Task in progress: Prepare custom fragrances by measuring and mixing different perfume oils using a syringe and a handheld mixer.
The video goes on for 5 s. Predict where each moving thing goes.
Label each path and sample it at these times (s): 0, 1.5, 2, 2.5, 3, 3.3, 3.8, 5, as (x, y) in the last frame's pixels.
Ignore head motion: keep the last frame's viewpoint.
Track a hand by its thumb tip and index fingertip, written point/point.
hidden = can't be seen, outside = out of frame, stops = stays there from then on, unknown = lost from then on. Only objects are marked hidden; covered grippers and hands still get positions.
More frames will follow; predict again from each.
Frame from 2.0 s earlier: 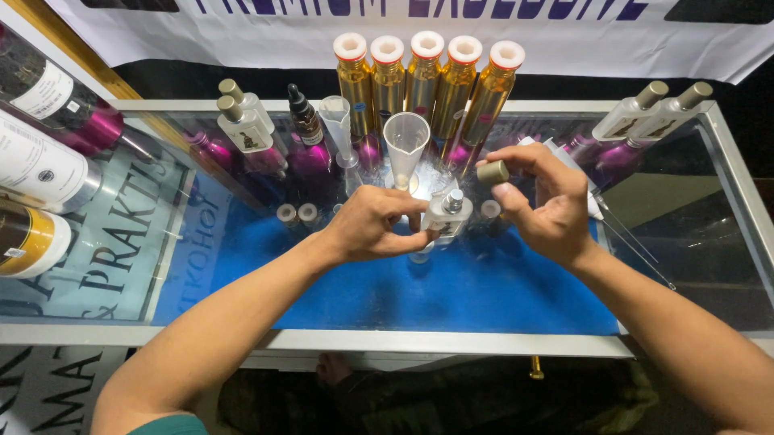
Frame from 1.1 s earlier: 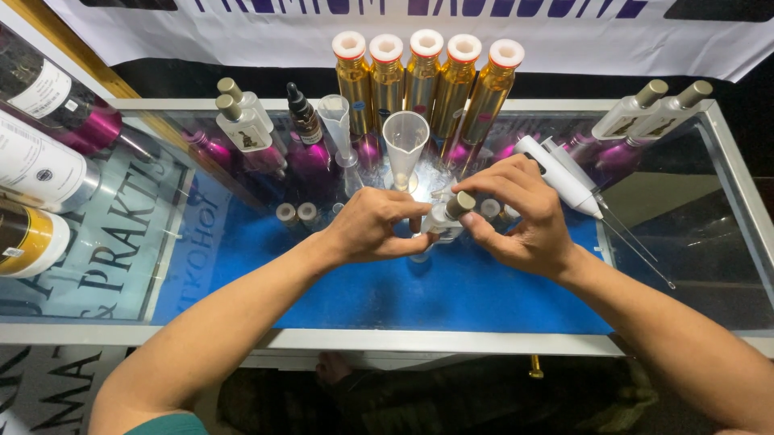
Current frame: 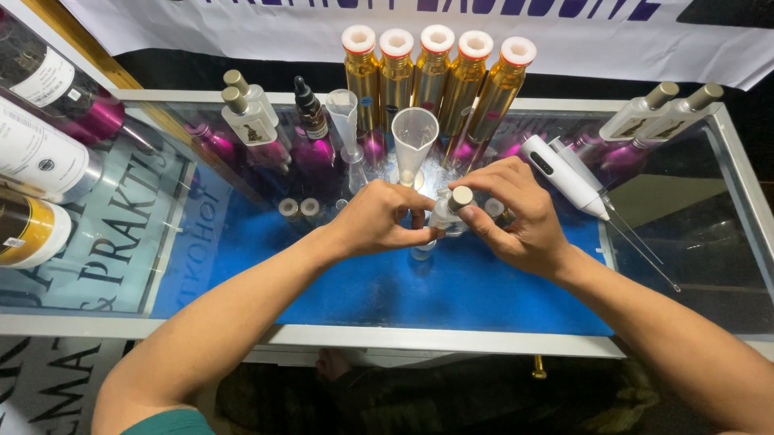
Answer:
small clear glass perfume bottle: (445, 214) (447, 216) (448, 213) (443, 213) (259, 157) (228, 135) (228, 129) (236, 123)
olive-gold perfume cap: (460, 198) (457, 201) (460, 199) (446, 197) (242, 139) (210, 116) (209, 108) (221, 102)
left hand: (444, 230)/(445, 210) (442, 228)/(445, 210) (442, 231)/(447, 208) (434, 225)/(429, 210) (278, 167)/(268, 160) (244, 150)/(233, 150) (243, 146)/(230, 145) (260, 150)/(241, 164)
right hand: (462, 211)/(453, 186) (461, 205)/(448, 183) (456, 213)/(452, 185) (511, 174)/(465, 151) (506, 160)/(461, 146) (506, 160)/(461, 147) (506, 161)/(460, 148) (464, 180)/(466, 150)

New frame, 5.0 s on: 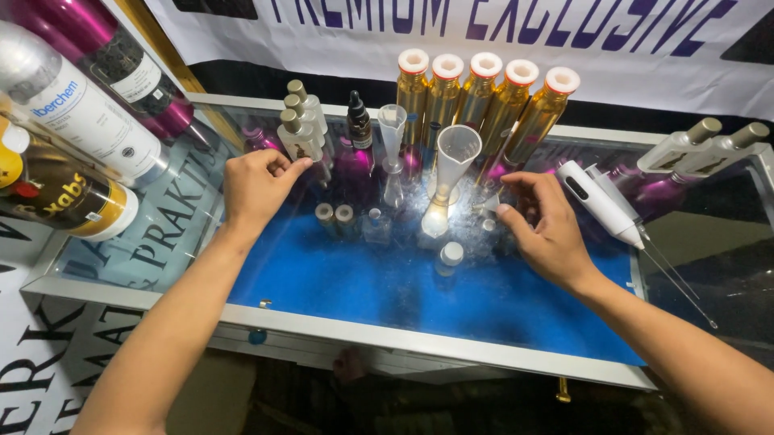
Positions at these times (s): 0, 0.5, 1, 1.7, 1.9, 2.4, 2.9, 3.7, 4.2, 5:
large clear plastic measuring cylinder: (453, 161) (453, 161) (449, 168) (343, 133) (342, 126) (347, 131) stops
small clear plastic measuring cylinder: (392, 135) (392, 135) (392, 135) (393, 134) (402, 143) (398, 163) (401, 162) (413, 154) (420, 162) (458, 149)
gold metal bottle with blue sticker: (411, 105) (411, 105) (411, 105) (411, 105) (411, 105) (411, 105) (411, 105) (495, 198) (488, 208) (496, 207)
white screw cap with red ring: (414, 62) (414, 62) (414, 62) (414, 62) (414, 62) (414, 62) (414, 62) (513, 160) (503, 177) (527, 175)
left hand: (308, 162)/(289, 173) (430, 230)/(408, 186) (440, 203)/(426, 185) (366, 176)/(334, 168) (357, 170)/(332, 170) (410, 203)/(381, 182) (407, 197)/(393, 182) (411, 187)/(409, 177) (418, 196)/(414, 185) (492, 241)/(495, 197)
right hand: (501, 206)/(506, 178) (507, 200)/(511, 185) (496, 207)/(504, 186) (389, 168)/(402, 155) (400, 175)/(411, 172) (414, 187)/(404, 181) (415, 111)/(422, 55) (491, 179)/(519, 142) (474, 198)/(501, 159) (516, 191)/(512, 150)

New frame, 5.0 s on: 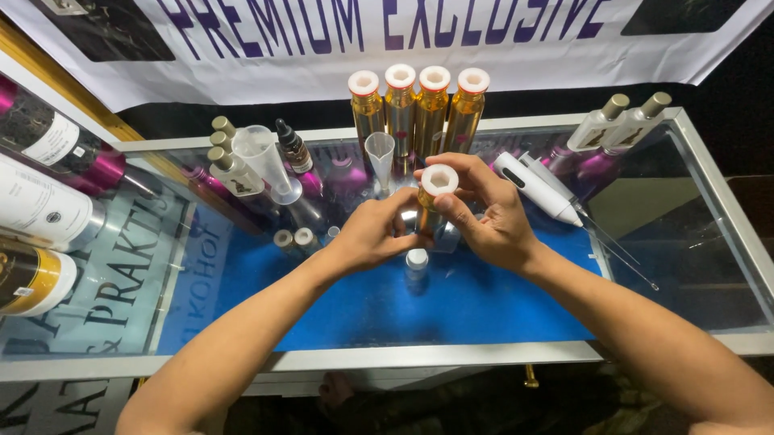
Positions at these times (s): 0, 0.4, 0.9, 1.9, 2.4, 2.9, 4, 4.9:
white screw cap with red ring: (439, 180) (438, 183) (428, 194) (434, 192) (433, 193) (431, 195) (453, 191) (452, 198)
left hand: (436, 242)/(432, 200) (435, 243)/(429, 222) (434, 247)/(426, 226) (433, 250)/(432, 224) (434, 251)/(434, 224) (436, 250)/(435, 225) (431, 254)/(425, 231) (429, 239)/(441, 200)
right hand: (434, 196)/(427, 158) (433, 200)/(438, 160) (438, 202)/(415, 174) (441, 211)/(441, 154) (438, 208)/(438, 164) (442, 214)/(445, 144) (452, 203)/(447, 175) (514, 167)/(519, 154)

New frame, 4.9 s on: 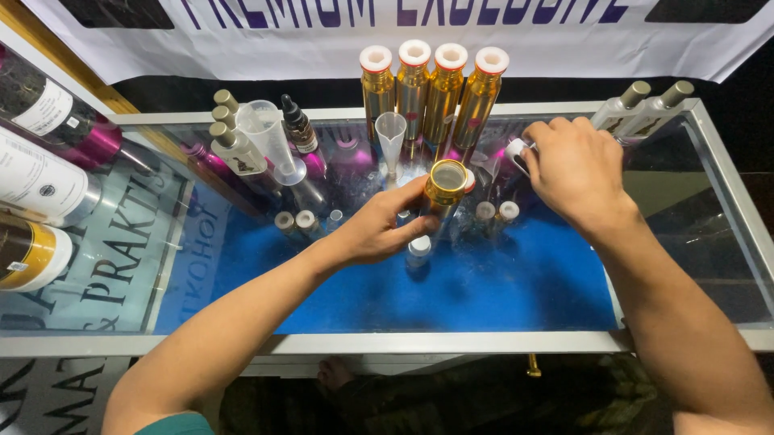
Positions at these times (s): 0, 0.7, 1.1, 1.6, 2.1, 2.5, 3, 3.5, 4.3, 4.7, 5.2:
gold metal bottle with blue sticker: (440, 205) (434, 209) (436, 210) (420, 212) (416, 221) (428, 222) (437, 227) (439, 233) stops
clear syringe with long needle: hidden (544, 151) (548, 100) (552, 110) (576, 91) (538, 116) (509, 141) (514, 143) (517, 142) (523, 140) (538, 133)
white handheld mixer with wire whisk: (522, 157) (522, 157) (551, 187) (560, 199) stops
left hand: (439, 221)/(454, 182) (434, 226)/(453, 190) (429, 224)/(451, 200) (418, 206)/(449, 202) (414, 208)/(446, 226) (430, 207)/(455, 229) (441, 212)/(465, 226) (448, 217)/(467, 231) (447, 221)/(465, 233) stops
right hand: (528, 151)/(533, 138) (552, 155)/(563, 156) (551, 114)/(546, 84) (556, 89)/(537, 76) (601, 78)/(590, 71) (578, 89)/(548, 81) (534, 107)/(517, 98) (530, 108)/(505, 110) (536, 101)/(514, 94) (545, 101)/(514, 103) (573, 93)/(520, 111)

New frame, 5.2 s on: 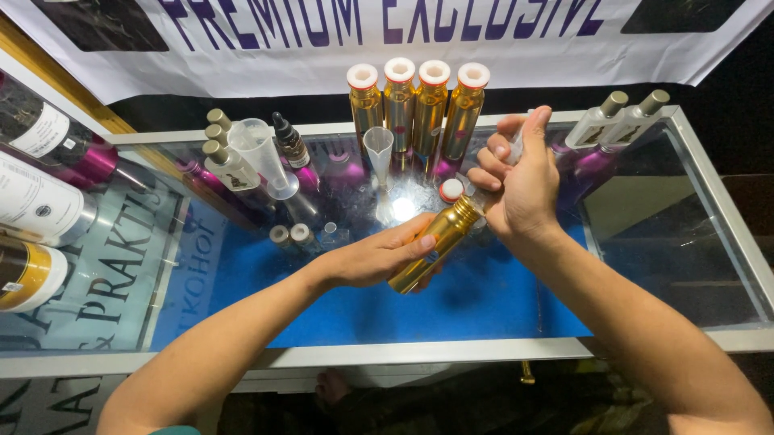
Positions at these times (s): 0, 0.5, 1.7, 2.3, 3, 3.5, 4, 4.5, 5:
small clear plastic measuring cylinder: (380, 158) (380, 158) (380, 158) (380, 158) (380, 158) (382, 167) (376, 189) (377, 194) (381, 201)
gold metal bottle with blue sticker: (432, 247) (431, 247) (433, 230) stops
clear syringe with long needle: (516, 146) (521, 147) (554, 120) (548, 124) (538, 127) (523, 124) (515, 128) (514, 130) (509, 131)
left hand: (436, 238)/(459, 242) (436, 238)/(459, 244) (424, 247)/(448, 212) (429, 246)/(448, 207) (383, 174)/(351, 163) (396, 177)/(382, 142) (369, 168)/(395, 162) (374, 170)/(400, 162) (380, 174)/(408, 168)
right hand: (551, 106)/(503, 123) (552, 106)/(508, 107) (596, 91)/(560, 94) (590, 96)/(550, 100) (583, 102)/(547, 105) (567, 106)/(542, 107) (547, 110)/(530, 110) (534, 110)/(570, 104) (539, 108)/(566, 94)

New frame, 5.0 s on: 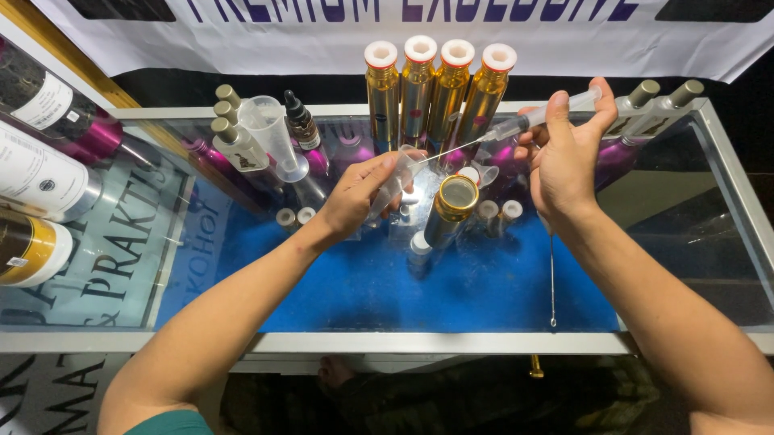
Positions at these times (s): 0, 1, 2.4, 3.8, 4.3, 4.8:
right hand: (563, 94)/(591, 80) (561, 96)/(589, 79) (566, 100)/(581, 95) stops

